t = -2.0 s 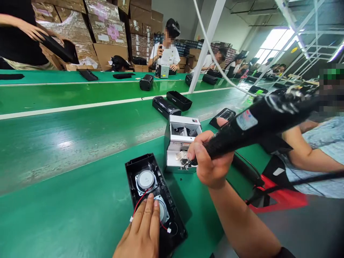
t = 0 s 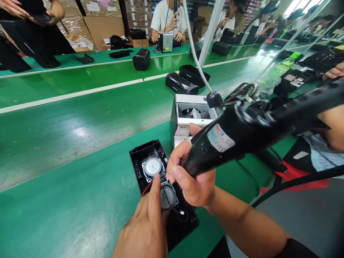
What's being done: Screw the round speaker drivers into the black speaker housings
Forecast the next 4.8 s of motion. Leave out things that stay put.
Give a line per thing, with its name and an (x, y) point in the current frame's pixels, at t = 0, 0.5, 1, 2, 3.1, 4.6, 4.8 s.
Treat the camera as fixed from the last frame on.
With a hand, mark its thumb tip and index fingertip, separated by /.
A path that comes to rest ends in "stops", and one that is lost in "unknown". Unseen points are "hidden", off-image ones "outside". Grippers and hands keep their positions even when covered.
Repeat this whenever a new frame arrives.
black electric screwdriver: (223, 140) (186, 161) hidden hidden hidden (300, 242) (290, 238)
round silver speaker driver: (167, 196) (168, 197) (169, 198) (160, 209) (165, 211) (163, 204) (163, 204)
black speaker housing: (162, 191) (156, 187) (160, 188) (162, 190) (161, 190) (165, 191) (165, 190)
left hand: (157, 207)/(161, 173) (151, 205)/(166, 188) (152, 202)/(163, 180) (169, 219)/(173, 195) (168, 215)/(178, 211) (185, 231)/(175, 209) (185, 231)/(174, 208)
right hand: (171, 171)/(180, 176) (156, 184)/(165, 159) (240, 147)/(297, 108) unknown

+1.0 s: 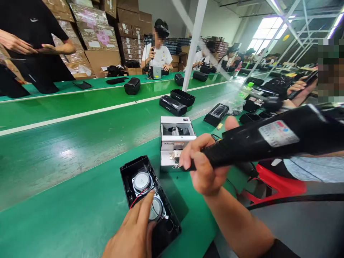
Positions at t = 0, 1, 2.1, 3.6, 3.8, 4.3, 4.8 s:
black electric screwdriver: (258, 141) (222, 210) (252, 207) (221, 212) (218, 212) (220, 222) (234, 215)
round silver speaker driver: (155, 209) (145, 216) (149, 217) (149, 213) (149, 213) (149, 213) (149, 221)
black speaker housing: (149, 204) (150, 204) (149, 204) (153, 205) (153, 205) (152, 206) (149, 210)
left hand: (141, 219)/(152, 196) (156, 232)/(160, 207) (155, 227)/(164, 222) (171, 243)/(161, 222) (171, 243)/(161, 220) (171, 240)/(162, 219) (111, 213)/(139, 193)
right hand: (194, 157)/(216, 133) (197, 217)/(212, 182) (206, 219)/(226, 180) (184, 217)/(205, 181) (182, 220)/(201, 184) (173, 226)/(184, 201) (180, 227)/(187, 193)

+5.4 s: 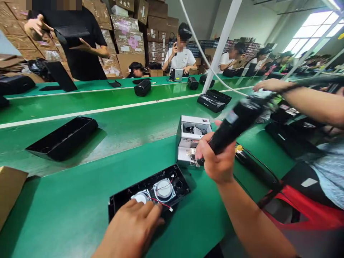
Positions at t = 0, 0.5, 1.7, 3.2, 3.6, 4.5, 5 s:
black electric screwdriver: (231, 128) (282, 134) (228, 176) (254, 131) (244, 137) (222, 178) (219, 192)
black speaker housing: (150, 196) (148, 200) (148, 204) hidden (168, 207) (170, 209) (171, 210)
left hand: (156, 214)/(159, 216) (161, 212)/(158, 180) (161, 215)/(163, 183) unknown
right hand: (200, 145)/(211, 134) (225, 140)/(256, 119) (193, 182)/(208, 160) (207, 141)/(230, 121) (206, 148)/(222, 125) (180, 186)/(197, 160) (179, 194)/(190, 175)

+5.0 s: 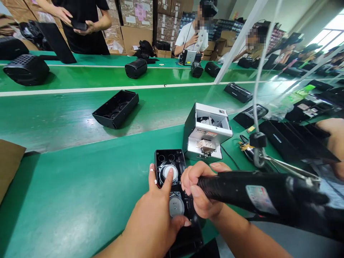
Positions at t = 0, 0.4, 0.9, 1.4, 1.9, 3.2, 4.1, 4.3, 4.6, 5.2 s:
black electric screwdriver: (250, 192) (313, 168) (280, 117) (297, 176) (318, 170) (264, 151) (296, 158) (305, 158) (304, 159) (308, 167)
round silver speaker driver: (169, 174) (169, 173) (169, 164) stops
black speaker housing: (176, 197) (172, 192) (173, 185) stops
left hand: (179, 220)/(169, 170) (167, 201)/(165, 166) (168, 187)/(160, 158) (170, 206)/(162, 159) (179, 197)/(189, 192) (188, 208)/(174, 160) (178, 188)/(184, 177) (177, 186)/(186, 187) stops
right hand: (194, 186)/(214, 168) (235, 164)/(268, 140) (228, 132)/(252, 115) (242, 183)/(272, 148) (264, 174)/(288, 140) (208, 159)/(224, 146) (253, 163)/(273, 137) (261, 163)/(280, 138) (259, 164)/(274, 144) (266, 168)/(289, 143)

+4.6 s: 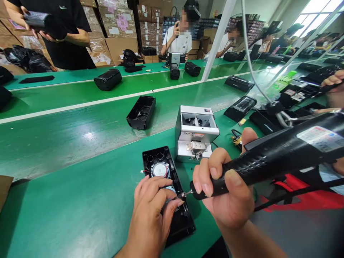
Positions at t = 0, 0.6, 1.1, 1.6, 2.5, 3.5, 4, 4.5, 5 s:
black electric screwdriver: (269, 159) (273, 168) (266, 163) (239, 149) (230, 148) (189, 159) (262, 126) (271, 175) (280, 178)
round silver speaker driver: (160, 171) (160, 171) (160, 171) (161, 170) (163, 169) (160, 169) (158, 165) (156, 163) (156, 162)
black speaker housing: (168, 193) (168, 193) (168, 193) (167, 190) (167, 190) (165, 190) (165, 185) (166, 180) (165, 177)
left hand: (171, 196)/(175, 199) (173, 195)/(177, 197) (174, 196)/(178, 196) (185, 208)/(159, 168) (187, 208)/(157, 166) (178, 212)/(162, 176) (183, 221)/(170, 191) (187, 215)/(175, 184) (181, 204)/(186, 206)
right hand: (232, 168)/(243, 146) (236, 172)/(257, 142) (226, 176)/(242, 146) (194, 164)/(211, 141) (190, 164)/(195, 156) (167, 178)/(178, 160) (207, 135)/(226, 124) (239, 177)/(266, 155) (242, 182)/(270, 158)

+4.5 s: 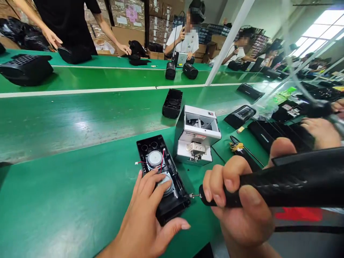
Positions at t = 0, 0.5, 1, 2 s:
black electric screwdriver: (285, 183) (297, 186) (309, 179) (259, 175)
left hand: (181, 215)/(172, 183) (176, 204)/(181, 206) (174, 204)/(181, 206) (185, 214)/(156, 174)
right hand: (248, 182)/(280, 162) (253, 187)/(287, 165) (261, 182)/(286, 143) (204, 178)/(226, 156)

